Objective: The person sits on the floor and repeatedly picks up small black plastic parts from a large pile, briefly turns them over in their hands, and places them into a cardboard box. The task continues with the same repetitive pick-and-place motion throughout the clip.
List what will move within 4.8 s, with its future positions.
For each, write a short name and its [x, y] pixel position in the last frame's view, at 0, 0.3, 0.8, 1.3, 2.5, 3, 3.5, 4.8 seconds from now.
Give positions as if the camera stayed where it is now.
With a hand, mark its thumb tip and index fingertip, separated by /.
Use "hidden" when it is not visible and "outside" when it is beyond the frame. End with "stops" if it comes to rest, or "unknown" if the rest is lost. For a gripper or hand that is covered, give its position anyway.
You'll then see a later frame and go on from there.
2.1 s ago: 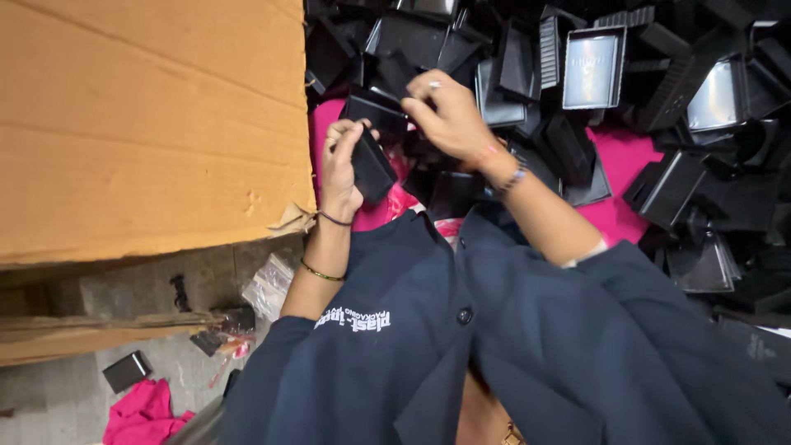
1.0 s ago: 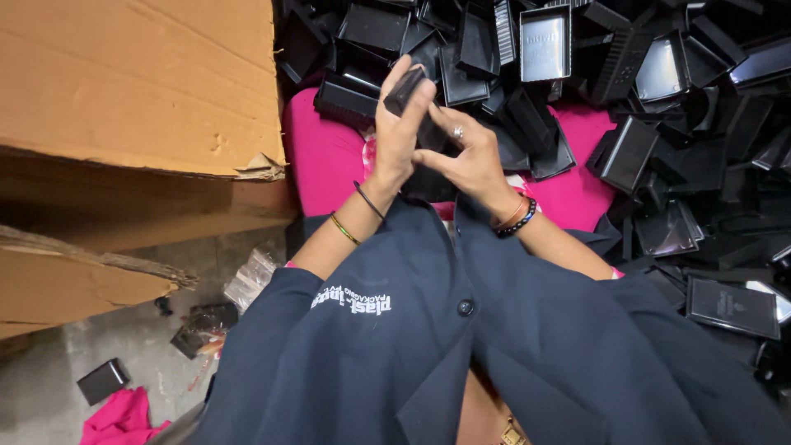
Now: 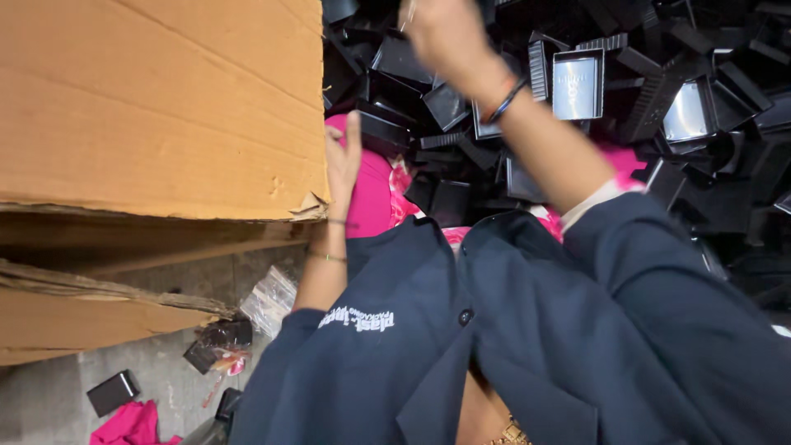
black plastic case half: hidden hidden [452, 261] [396, 165] [436, 114] [436, 89] hidden hidden
black plastic case lid: hidden hidden [484, 175] [453, 182] [447, 131] [451, 98] hidden hidden
left hand: [355, 119]/[339, 138] [355, 116]/[341, 121] [435, 287]/[473, 246] [373, 134]/[385, 123] [446, 109]/[433, 80] [419, 102]/[403, 53] [352, 55]/[332, 10] [414, 87]/[408, 56]
right hand: [407, 37]/[409, 38] [420, 75]/[424, 75] [513, 155]/[514, 145] [457, 211]/[469, 184] [442, 158]/[456, 119] [463, 116]/[475, 78] [399, 60]/[422, 33] [421, 134]/[433, 89]

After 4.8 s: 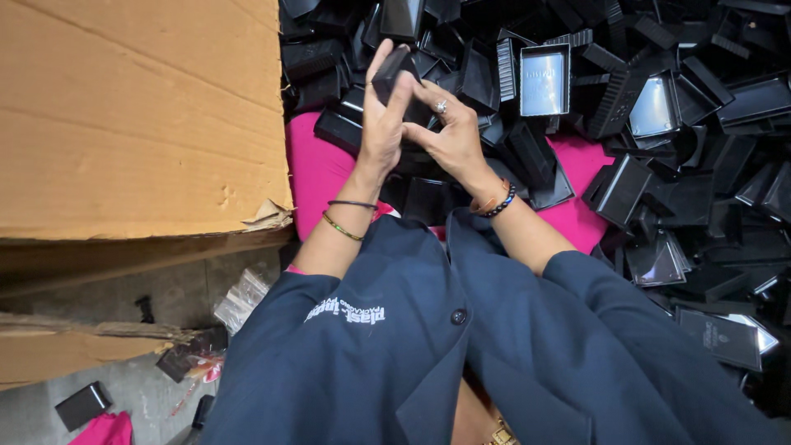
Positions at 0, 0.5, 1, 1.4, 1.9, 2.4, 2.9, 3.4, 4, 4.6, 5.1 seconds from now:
black plastic case: [399, 84] [411, 59] hidden hidden hidden hidden hidden hidden hidden hidden hidden
embossed black plastic lid: hidden hidden [460, 107] [465, 110] [458, 111] [463, 92] [472, 77] [420, 114] [423, 139] [418, 146] hidden
left hand: [395, 78]/[389, 44] [388, 122]/[374, 88] [380, 63]/[385, 47] [336, 75]/[332, 69] [381, 110]/[374, 98] [336, 77]/[327, 60] [379, 113]/[352, 95] [407, 128]/[385, 69] [406, 124]/[406, 98] [410, 137]/[386, 126] [324, 112]/[324, 88]
right hand: [403, 128]/[414, 80] [461, 81]/[484, 34] [432, 39]/outside [488, 89]/[500, 63] [456, 145]/[492, 104] [465, 110]/[474, 66] [448, 113]/[473, 76] [430, 145]/[426, 108] [437, 162]/[431, 130] [425, 159]/[437, 135] unknown

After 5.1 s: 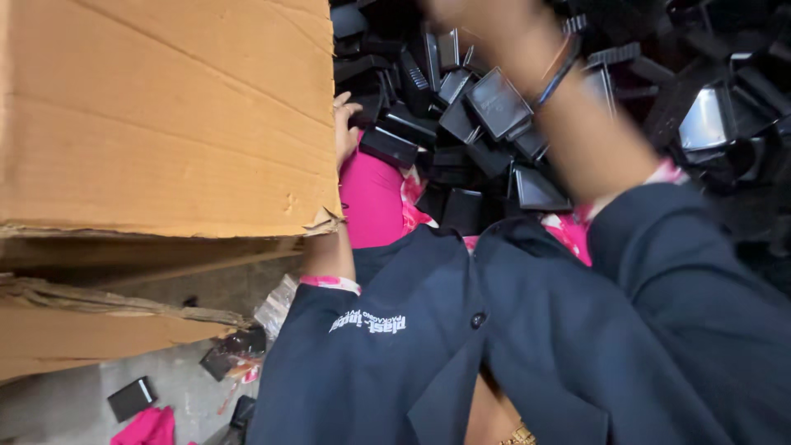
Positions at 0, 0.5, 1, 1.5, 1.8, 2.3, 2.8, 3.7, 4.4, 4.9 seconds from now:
black plastic case half: hidden [363, 93] [432, 126] [432, 134] [423, 131] [497, 61] hidden hidden hidden hidden
black plastic case lid: hidden [424, 115] [447, 120] [442, 129] [430, 128] [501, 58] hidden hidden hidden hidden
black plastic case half: hidden hidden hidden hidden hidden hidden hidden [376, 109] [414, 128] [439, 117]
black plastic case lid: hidden hidden hidden hidden hidden hidden hidden [473, 66] [508, 72] [447, 112]
left hand: [357, 125]/[358, 102] [343, 96]/[343, 82] [411, 99]/[439, 91] [402, 97]/[430, 93] [382, 92]/[418, 97] [369, 99]/[394, 87] [348, 109]/[357, 104] [357, 81]/[380, 78] [402, 120]/[418, 88] [413, 99]/[436, 84]

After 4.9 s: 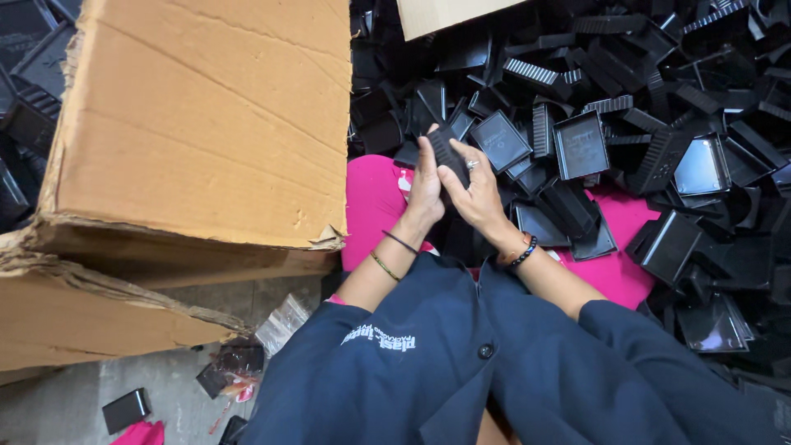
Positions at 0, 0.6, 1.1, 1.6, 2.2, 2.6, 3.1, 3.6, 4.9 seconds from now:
black plastic case half: [441, 158] [434, 165] [433, 182] hidden hidden hidden hidden hidden hidden
black plastic case lid: [449, 155] [440, 162] [434, 177] hidden hidden hidden hidden hidden hidden
black plastic case half: hidden hidden hidden hidden [404, 161] [415, 173] [462, 133] [446, 166] [441, 170]
ribbed black plastic lid: [541, 130] [541, 130] [541, 130] [541, 130] [541, 130] [540, 126] [485, 142] [451, 163] [446, 166]
left hand: [418, 141]/[441, 130] [398, 135]/[430, 128] [386, 154]/[410, 155] [353, 146]/[372, 146] [388, 132]/[390, 133] [406, 139]/[404, 133] [467, 119]/[484, 126] [410, 120]/[448, 111] [400, 135]/[430, 149]
right hand: [441, 170]/[455, 141] [435, 194]/[444, 157] [446, 188]/[455, 159] unknown

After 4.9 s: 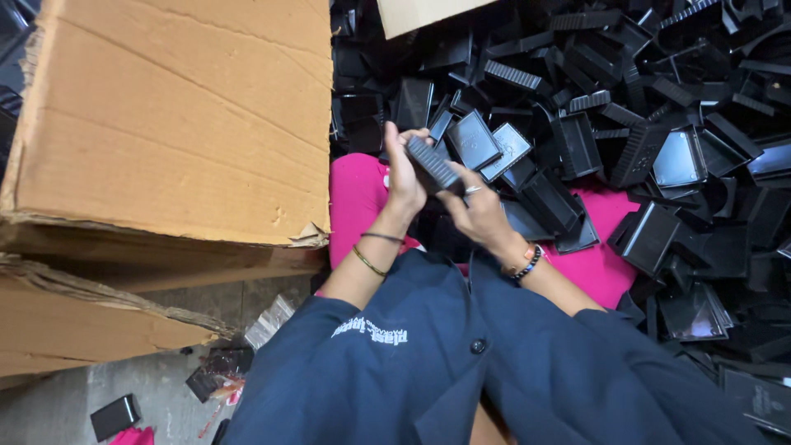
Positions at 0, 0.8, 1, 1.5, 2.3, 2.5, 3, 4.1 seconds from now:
black plastic case lid: [473, 141] [473, 141] [467, 142] [507, 143] [436, 148] [443, 148] [465, 149] hidden
black plastic case half: hidden hidden hidden [461, 125] [420, 139] [440, 147] [466, 148] hidden
left hand: [387, 133]/[418, 146] [377, 138]/[375, 140] [393, 126]/[387, 124] [478, 143]/[458, 124] [400, 107]/[423, 99] [419, 117]/[442, 108] [470, 143]/[463, 105] [390, 138]/[389, 137]
right hand: [444, 198]/[454, 164] [447, 95]/[466, 39] [459, 170]/[475, 127] [498, 165]/[521, 136] [446, 176]/[452, 141] [451, 181]/[455, 146] [479, 163]/[476, 146] [448, 92]/[458, 69]

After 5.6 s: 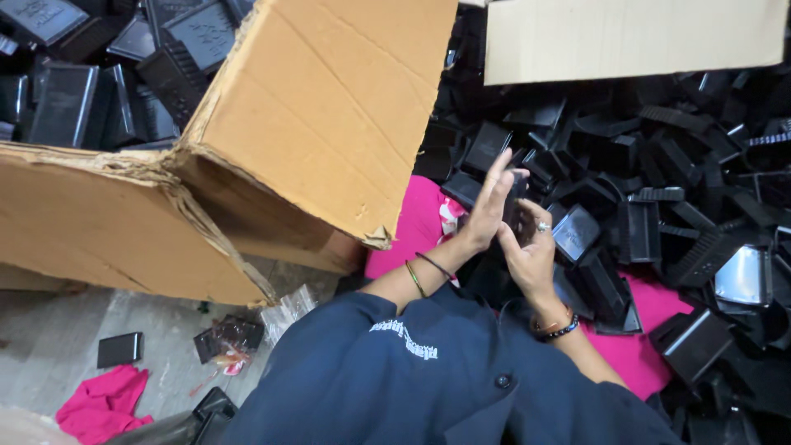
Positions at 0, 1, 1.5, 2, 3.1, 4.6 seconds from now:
black plastic case half: hidden hidden hidden hidden [474, 207] [493, 217]
ribbed black plastic lid: hidden hidden hidden hidden [555, 227] [501, 218]
left hand: [502, 174]/[514, 160] [525, 196]/[528, 164] [511, 213]/[494, 188] [450, 179]/[452, 185] [462, 161]/[497, 178] [480, 174]/[504, 182]
right hand: [502, 225]/[521, 201] [526, 220]/[535, 200] [514, 219]/[533, 203] [536, 160]/[549, 145] [548, 236]/[565, 216] [485, 242]/[507, 209]

